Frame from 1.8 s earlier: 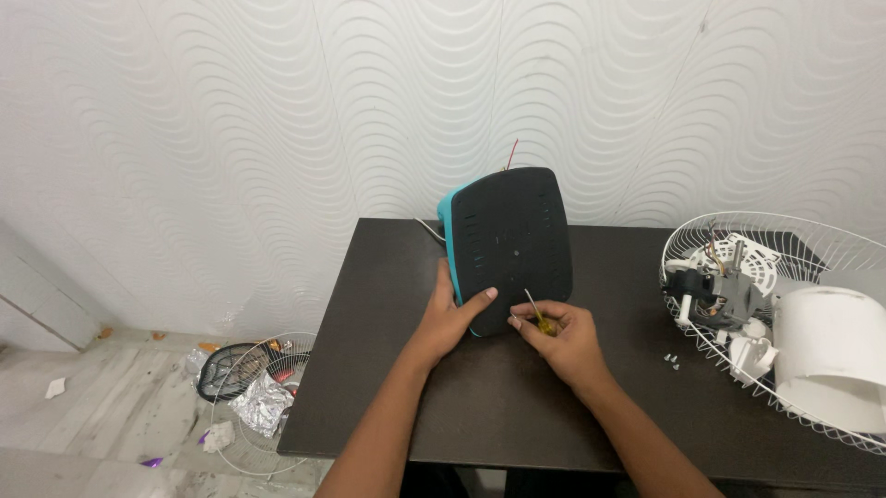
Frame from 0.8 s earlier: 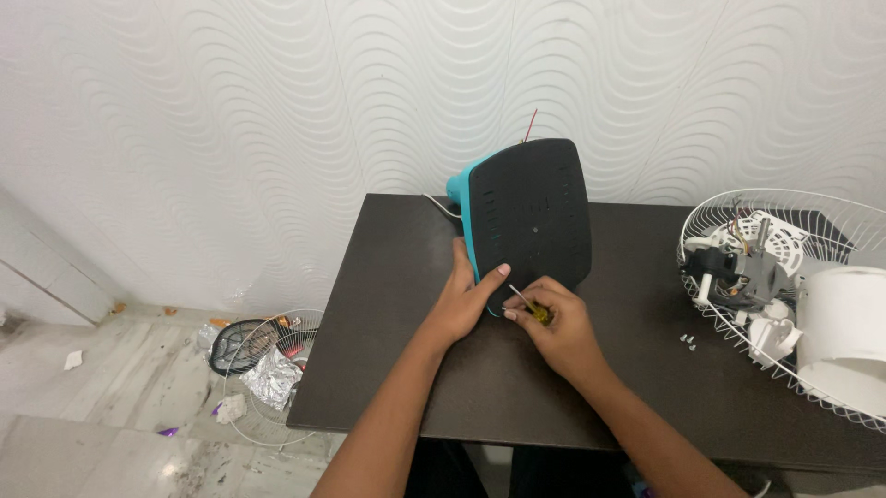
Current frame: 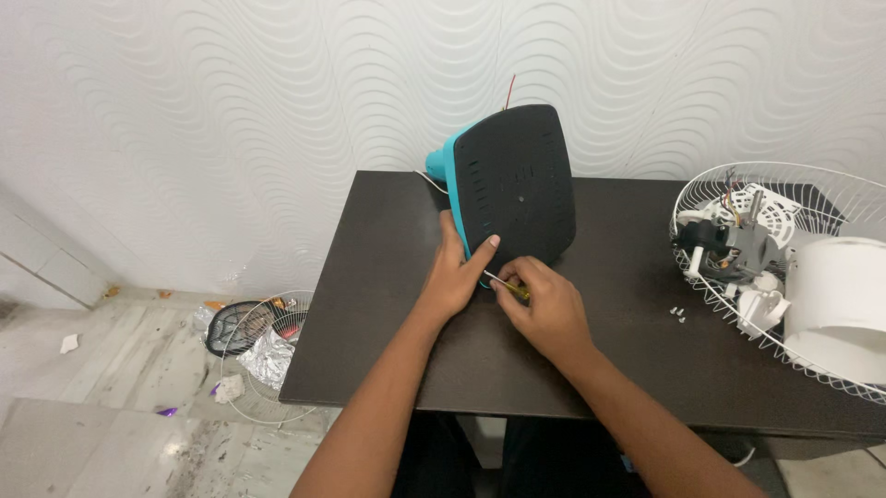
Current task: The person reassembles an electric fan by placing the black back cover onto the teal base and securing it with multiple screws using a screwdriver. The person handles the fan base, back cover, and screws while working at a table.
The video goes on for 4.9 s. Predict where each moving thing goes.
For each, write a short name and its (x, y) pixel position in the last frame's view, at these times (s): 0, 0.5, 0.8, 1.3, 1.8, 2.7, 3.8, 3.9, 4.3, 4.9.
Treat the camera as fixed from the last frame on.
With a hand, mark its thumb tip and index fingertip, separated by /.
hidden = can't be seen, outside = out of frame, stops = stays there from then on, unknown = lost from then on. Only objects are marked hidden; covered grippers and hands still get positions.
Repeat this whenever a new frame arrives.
yellow screwdriver: (511, 286) (511, 288) (531, 272) (551, 299) (554, 295) (543, 299) (535, 302) (537, 302) (533, 303) (516, 295)
left hand: (494, 236)/(469, 213) (493, 237)/(464, 214) (491, 246)/(464, 209) (492, 256)/(465, 220) stops
right hand: (494, 285)/(507, 278) (494, 293)/(507, 282) (529, 285)/(526, 268) (542, 296)/(540, 288) (545, 299)/(545, 285) (546, 307)/(541, 293) (537, 312)/(545, 302) (535, 310)/(544, 303) (529, 312)/(548, 305) (521, 304)/(547, 310)

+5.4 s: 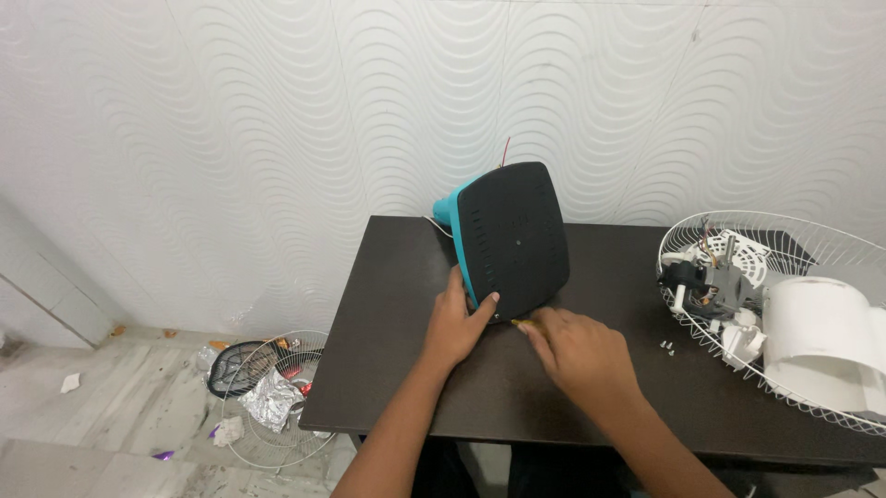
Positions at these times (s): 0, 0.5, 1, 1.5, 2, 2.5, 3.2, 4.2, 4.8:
yellow screwdriver: (521, 324) (531, 324) (525, 325) (524, 325) (517, 322) (514, 330) (506, 330) stops
left hand: (494, 296)/(471, 264) (496, 296)/(473, 265) (494, 296)/(472, 266) (495, 297)/(472, 267) (497, 297)/(474, 269) (496, 298)/(471, 273) (498, 293)/(478, 278) (500, 290)/(477, 290) (499, 287)/(480, 286)
right hand: (526, 332)/(547, 331) (528, 336)/(543, 319) (527, 333)/(544, 326) (519, 333)/(543, 333) (515, 332)/(538, 337) (513, 341)/(520, 333) (516, 348)/(516, 330) (531, 342)/(518, 325) (508, 340)/(515, 335)

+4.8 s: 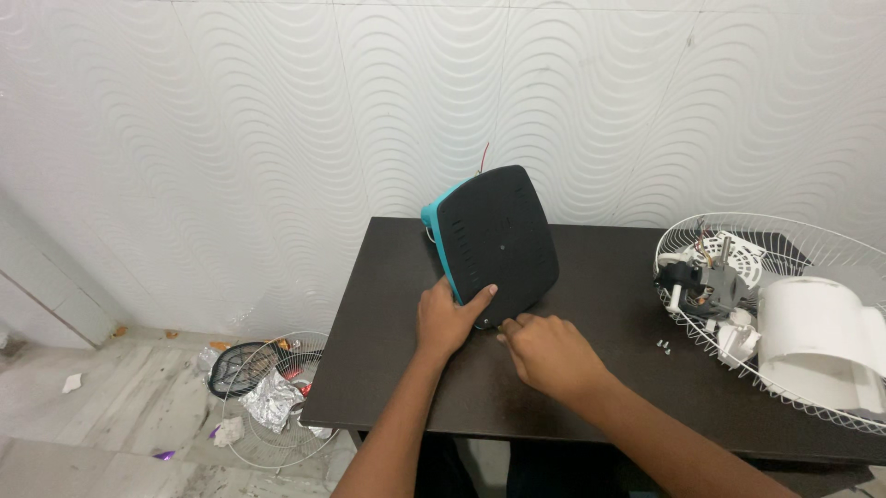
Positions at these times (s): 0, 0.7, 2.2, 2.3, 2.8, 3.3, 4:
yellow screwdriver: (497, 326) (500, 326) (687, 346) (691, 339) (682, 346) (669, 348) (593, 310)
small silver screw: (486, 322) (486, 321) hidden hidden (449, 327) stops
small silver screw: (667, 351) (667, 351) (667, 351) (667, 351) (667, 351) (628, 336) (575, 315)
left hand: (495, 287)/(477, 287) (495, 288)/(476, 285) (478, 290)/(440, 252) (520, 314)/(511, 288) (603, 361)/(606, 331) (600, 355)/(599, 337) (573, 319)/(571, 312)
right hand: (504, 340)/(511, 335) (504, 335)/(507, 345) (663, 362)/(688, 342) (663, 362)/(694, 341) (665, 358)/(684, 355) (650, 354)/(645, 348) (578, 312)/(571, 322)

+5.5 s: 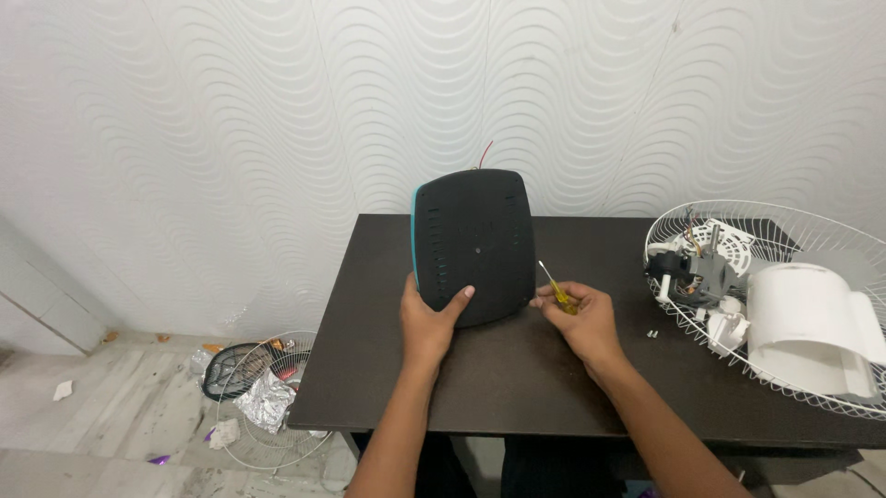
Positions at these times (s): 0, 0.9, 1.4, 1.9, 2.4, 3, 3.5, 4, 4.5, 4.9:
yellow screwdriver: (559, 293) (543, 295) (542, 289) (539, 293) (550, 306) (560, 320) (558, 319) (551, 313) (543, 298) (540, 298)
right hand: (540, 301)/(536, 292) (525, 303)/(526, 299) (526, 299)/(531, 288) (524, 302)/(527, 298) (547, 315)/(547, 304) (549, 319)/(554, 308) (548, 313)/(553, 308) (547, 319)/(569, 331) (547, 299)/(569, 309) (545, 301)/(570, 308)

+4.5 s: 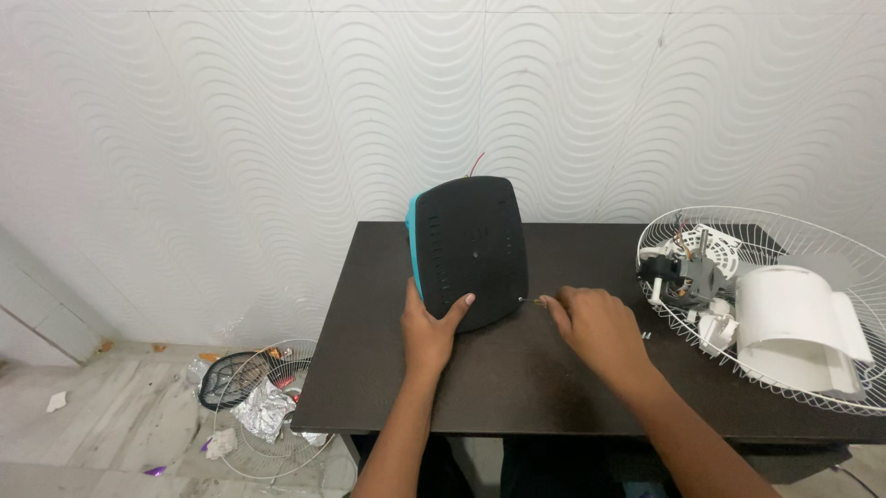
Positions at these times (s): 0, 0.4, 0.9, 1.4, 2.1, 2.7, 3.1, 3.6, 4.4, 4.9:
left hand: (472, 296)/(438, 278) (472, 296)/(440, 276) (472, 296)/(440, 275) (472, 296)/(440, 277) (475, 296)/(441, 277) (478, 285)/(452, 266) stops
right hand: (545, 301)/(566, 311) (543, 303)/(567, 310) (543, 306)/(565, 311) (543, 317)/(561, 298) (541, 306)/(562, 298) (550, 313)/(559, 300) (546, 301)/(560, 296) stops

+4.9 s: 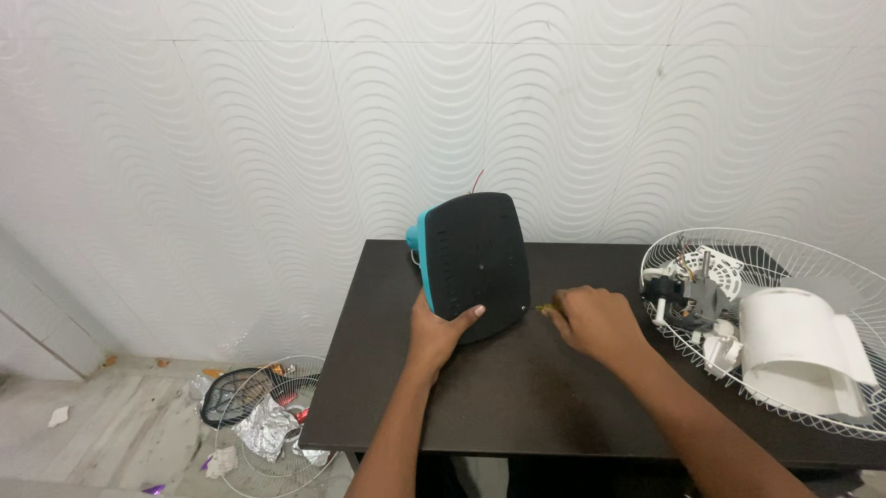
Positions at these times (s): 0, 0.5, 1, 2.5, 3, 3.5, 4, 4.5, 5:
left hand: (484, 310)/(453, 281) (482, 312)/(461, 295) stops
right hand: (545, 311)/(562, 312) (542, 320)/(555, 315) (536, 312)/(552, 312) (536, 316)/(557, 320) (545, 321)/(552, 315) (542, 313)/(555, 323) (564, 335)/(557, 323) (543, 319)/(554, 318) (544, 331)/(559, 327)

